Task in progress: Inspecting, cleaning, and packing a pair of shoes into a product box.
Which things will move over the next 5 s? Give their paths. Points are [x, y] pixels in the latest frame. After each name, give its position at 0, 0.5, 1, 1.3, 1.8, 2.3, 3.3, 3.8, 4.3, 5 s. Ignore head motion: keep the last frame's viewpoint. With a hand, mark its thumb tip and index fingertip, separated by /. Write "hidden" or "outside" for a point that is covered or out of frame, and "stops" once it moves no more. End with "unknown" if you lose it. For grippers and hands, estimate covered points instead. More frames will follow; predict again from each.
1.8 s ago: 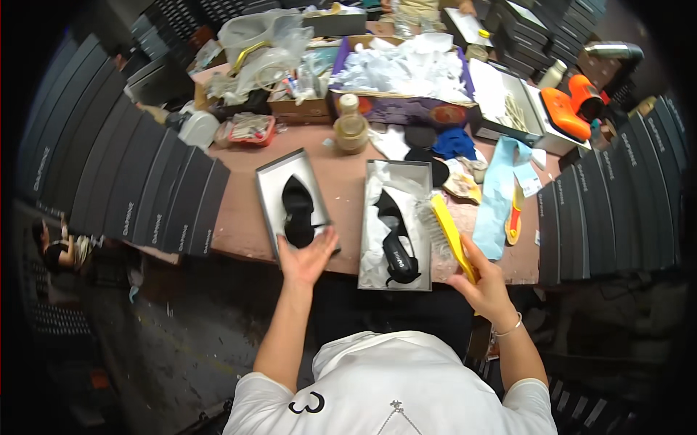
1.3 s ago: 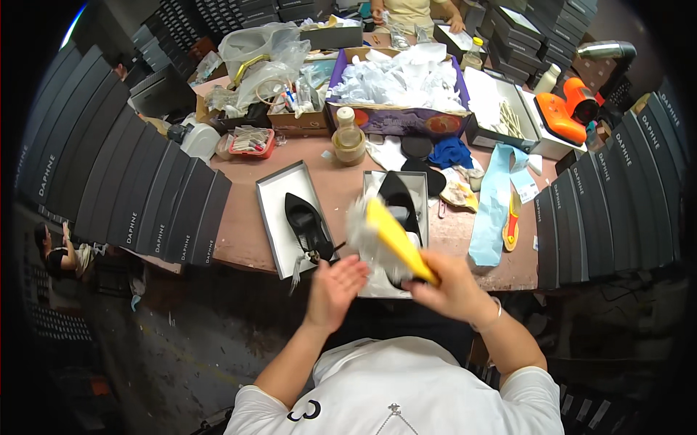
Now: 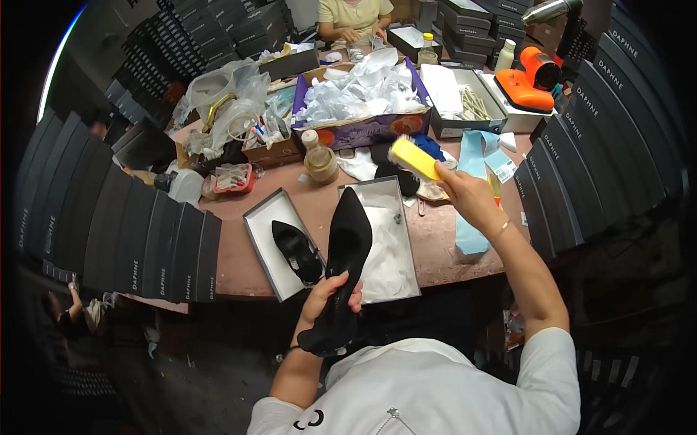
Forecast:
black pointed high-heel shoe: [344, 266] [343, 260] [348, 235] [371, 259] [374, 261] [353, 283] [328, 270] [302, 266] [287, 259] [323, 250]
yellow brush with white bristles: [423, 163] [405, 201] [316, 327] [434, 179] [430, 170] [409, 214] [379, 209] [379, 310] [415, 289] [469, 189]
left hand: [345, 272]/[356, 279] [346, 260]/[361, 258] [350, 244]/[364, 248] [354, 292]/[330, 234] [376, 298]/[383, 272] [349, 305]/[349, 282] [330, 262]/[336, 236] [278, 233]/[293, 224] [246, 228]/[266, 216] [277, 225]/[297, 210]
right hand: [417, 221]/[406, 201] [419, 250]/[406, 239] [363, 302]/[346, 265] [404, 237]/[398, 231] [430, 219]/[435, 181] [443, 244]/[427, 222] [411, 248]/[408, 209] [411, 324]/[396, 300] [436, 311]/[430, 287] [463, 208]/[469, 186]

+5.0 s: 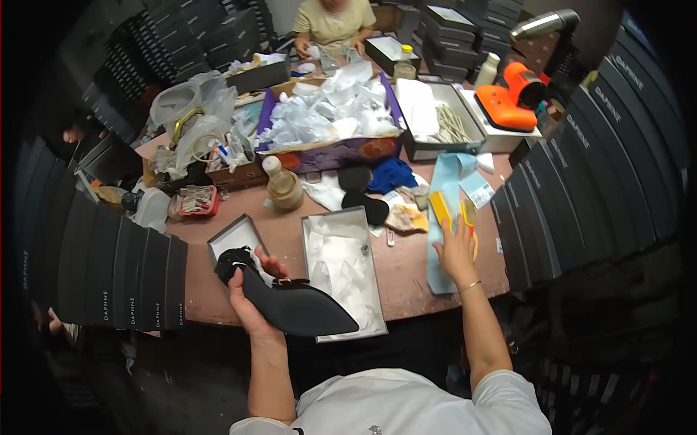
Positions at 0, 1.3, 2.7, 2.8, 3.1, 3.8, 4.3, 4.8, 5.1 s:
black pointed high-heel shoe: [257, 274] [257, 274] [257, 274] [257, 274] [261, 281] [285, 305] [301, 331] [264, 318] [251, 310]
black pointed high-heel shoe: [283, 296] [278, 275] [340, 257] stops
yellow brush with white bristles: [442, 214] [430, 223] stops
black oval sponge pad: [366, 207] [342, 289] [396, 256] [400, 252] [359, 177] [312, 302] [318, 336] [326, 340] [303, 339]
left hand: [236, 266]/[257, 247] [240, 257]/[252, 239] [286, 267]/[272, 256] [277, 273]/[251, 258] [281, 286]/[239, 260] [273, 325]/[308, 307] [295, 361]/[323, 328] [229, 286]/[270, 281] [221, 287]/[261, 279]
right hand: [436, 234]/[443, 212] [357, 282]/[349, 271] [404, 256]/[401, 236] [406, 255]/[403, 236] [369, 175]/[367, 159] [314, 311]/[303, 304] [334, 308]/[317, 295] [346, 344]/[328, 334] [311, 351]/[290, 343]

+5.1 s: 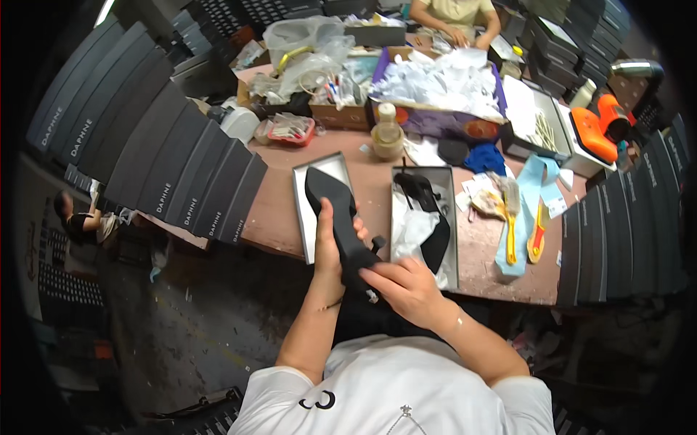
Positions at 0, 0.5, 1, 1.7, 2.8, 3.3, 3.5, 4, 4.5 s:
black pointed high-heel shoe: [342, 228] [317, 212] [344, 211] stops
black pointed high-heel shoe: [431, 215] [431, 215] [435, 213] [541, 207] [550, 202] [460, 211] [437, 213] [457, 217] [421, 243]
black oval sponge pad: [376, 276] [471, 228] [492, 238] stops
white wrapping tissue sheet: [413, 229] [413, 229] [413, 229] [386, 163] [441, 223] [416, 200] stops
left hand: [316, 199]/[356, 206] [318, 181]/[321, 182] [315, 215]/[314, 208] [346, 170]/[349, 149] [427, 259]/[432, 239] [456, 218]/[460, 201] [431, 216]/[437, 202] [431, 241]/[433, 219] [335, 221]/[338, 216]
right hand: [382, 289]/[368, 274] [477, 242]/[478, 228] [440, 197]/[439, 174] [410, 262]/[409, 239] [540, 230]/[549, 219] [473, 267]/[466, 229] [470, 244]/[466, 214] [451, 227]/[454, 184] [415, 313]/[410, 269]

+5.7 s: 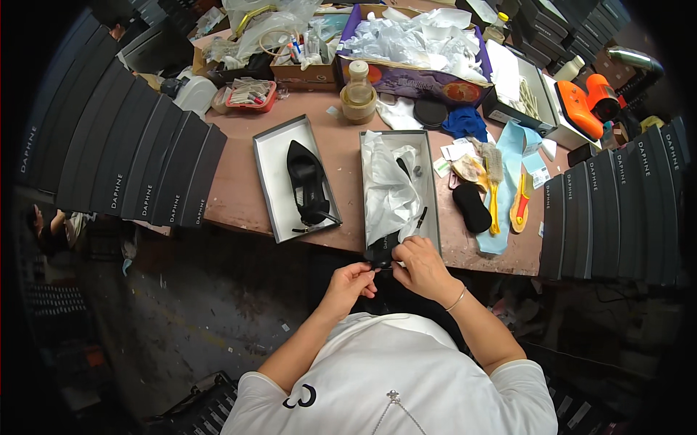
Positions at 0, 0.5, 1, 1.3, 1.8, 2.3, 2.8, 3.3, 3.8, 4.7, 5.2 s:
black pointed high-heel shoe: [384, 241] [391, 242] [389, 244] [391, 238] [404, 202] [398, 229] [402, 215] stops
crumpled white paper wad: hidden hidden hidden hidden [433, 41] [463, 84] [421, 203] [401, 182] hidden hidden hidden
left hand: [373, 273]/[378, 270] [373, 265]/[377, 270] [367, 278]/[370, 272] [366, 267]/[364, 265] [427, 234]/[424, 203] [393, 281]/[391, 256] [384, 201]/[378, 188] [397, 230]/[388, 204] [399, 246]/[385, 220] [270, 196]/[266, 191] [411, 65]/[419, 49]
right hand: [395, 265]/[398, 259] [394, 262]/[390, 280] [386, 277]/[393, 275] [423, 243]/[421, 238] [430, 41]/[428, 38] [465, 90]/[464, 80] [423, 210]/[423, 187] [401, 196]/[395, 180] [391, 192]/[385, 173] [414, 51]/[412, 52] [444, 77]/[450, 74]

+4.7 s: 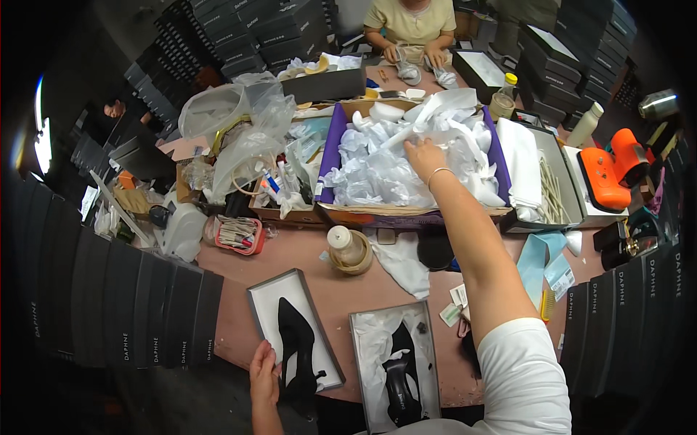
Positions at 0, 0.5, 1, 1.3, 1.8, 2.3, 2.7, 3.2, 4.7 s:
white and tan shoe insert: hidden [427, 192] [394, 195] [389, 196] [403, 142] [302, 189] stops
left hand: [272, 353]/[268, 341] [401, 227]/[411, 195] [372, 211]/[366, 175] [371, 212]/[369, 179] [398, 163]/[391, 125] [289, 191]/[297, 174] [352, 181]/[367, 171] [377, 209]/[370, 216] [386, 128]/[361, 104]
right hand: [411, 155]/[409, 154] [449, 190]/[456, 182] [442, 192]/[452, 190] [407, 207]/[410, 189] [409, 134]/[404, 133] [427, 202]/[412, 183] [418, 194]/[430, 190] [421, 180]/[419, 166] [418, 155]/[415, 153]

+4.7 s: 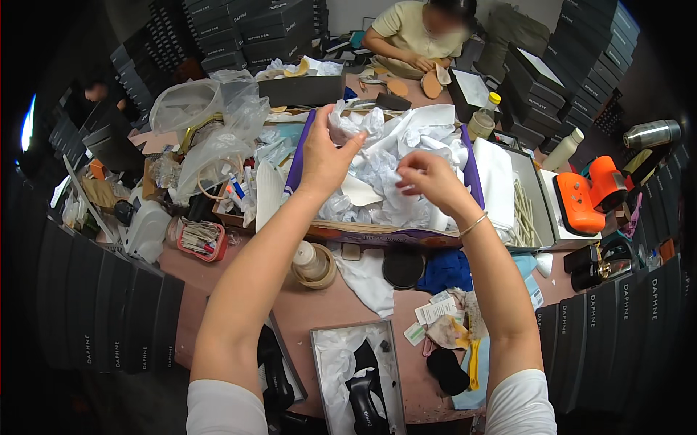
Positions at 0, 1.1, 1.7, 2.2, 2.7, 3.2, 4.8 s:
crumpled white paper wad: hidden hidden hidden hidden [399, 200] [432, 205] outside
left hand: [367, 141]/[343, 113] [346, 203]/[340, 191] [348, 204]/[340, 189] [348, 204]/[340, 188] [349, 203]/[344, 190] [344, 199]/[340, 175] [251, 390]/[239, 365]
right hand: [397, 173]/[393, 169] [423, 239]/[418, 221] [409, 176]/[406, 154] [412, 189]/[409, 176] [406, 203]/[403, 187] [429, 215]/[435, 200] outside/[381, 425]

